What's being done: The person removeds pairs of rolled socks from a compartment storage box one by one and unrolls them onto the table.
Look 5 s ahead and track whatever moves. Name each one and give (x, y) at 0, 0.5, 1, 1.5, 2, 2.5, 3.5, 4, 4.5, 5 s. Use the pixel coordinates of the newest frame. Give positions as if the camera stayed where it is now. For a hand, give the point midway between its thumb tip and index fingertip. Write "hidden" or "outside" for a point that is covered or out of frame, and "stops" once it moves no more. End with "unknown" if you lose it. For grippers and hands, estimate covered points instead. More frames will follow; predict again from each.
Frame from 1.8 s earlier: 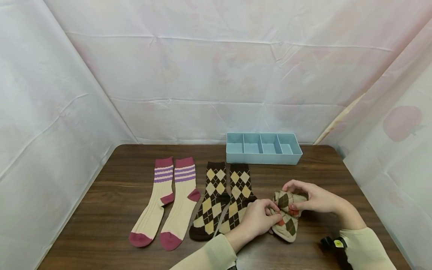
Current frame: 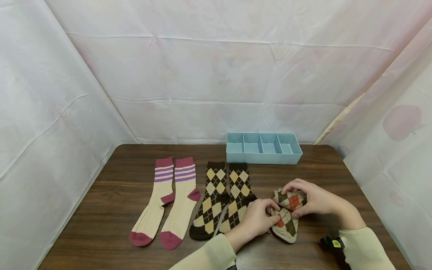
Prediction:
beige argyle sock with orange and olive diamonds: (287, 213) (287, 212) (287, 209) (287, 207) (288, 207) (288, 206) (288, 207) (293, 216) stops
left hand: (280, 216) (280, 216) (280, 216) (280, 216) (280, 216) (280, 216) (280, 216) (286, 225) (288, 230) (288, 230)
right hand: (287, 205) (288, 198) (290, 188) (290, 183) (292, 185) (292, 189) (292, 190) (296, 193) (300, 183) (299, 185)

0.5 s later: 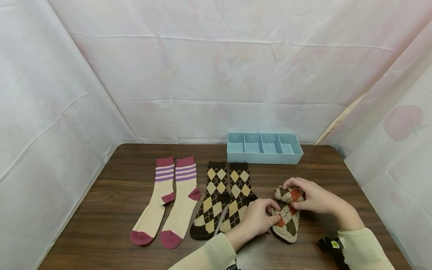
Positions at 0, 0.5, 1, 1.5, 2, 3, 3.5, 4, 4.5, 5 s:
beige argyle sock with orange and olive diamonds: (288, 212) (287, 209) (287, 207) (288, 207) (289, 206) (288, 207) (293, 216) stops
left hand: (281, 216) (280, 216) (281, 216) (281, 216) (281, 216) (281, 216) (287, 225) (288, 230) stops
right hand: (288, 198) (290, 188) (291, 183) (292, 185) (293, 189) (293, 190) (296, 193) (300, 183) (299, 185) (299, 190)

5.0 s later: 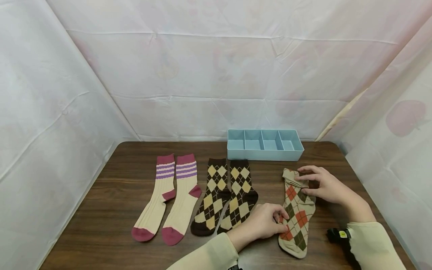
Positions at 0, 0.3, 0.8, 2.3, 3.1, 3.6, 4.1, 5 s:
left hand: (289, 227) (289, 227) (289, 227) (291, 229) (293, 229) (294, 230) (294, 231) (293, 240)
right hand: (300, 187) (299, 187) (301, 185) (303, 167) (301, 169) (300, 170) (302, 170) (304, 174)

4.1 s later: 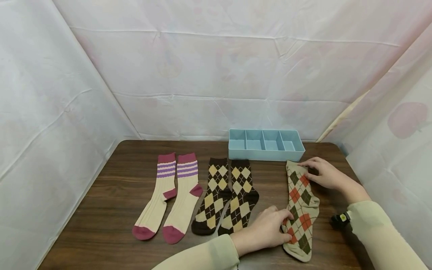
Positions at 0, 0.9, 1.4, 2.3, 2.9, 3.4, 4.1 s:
beige argyle sock with orange and olive diamonds: (302, 208) (302, 209) (302, 209) (278, 190) (274, 197) (273, 200) (272, 202)
left hand: (294, 231) (293, 241) (295, 242) (265, 217) (264, 227) (261, 233) (261, 235)
right hand: (302, 170) (305, 174) (305, 175) (295, 162) (282, 168) (276, 173) (274, 175)

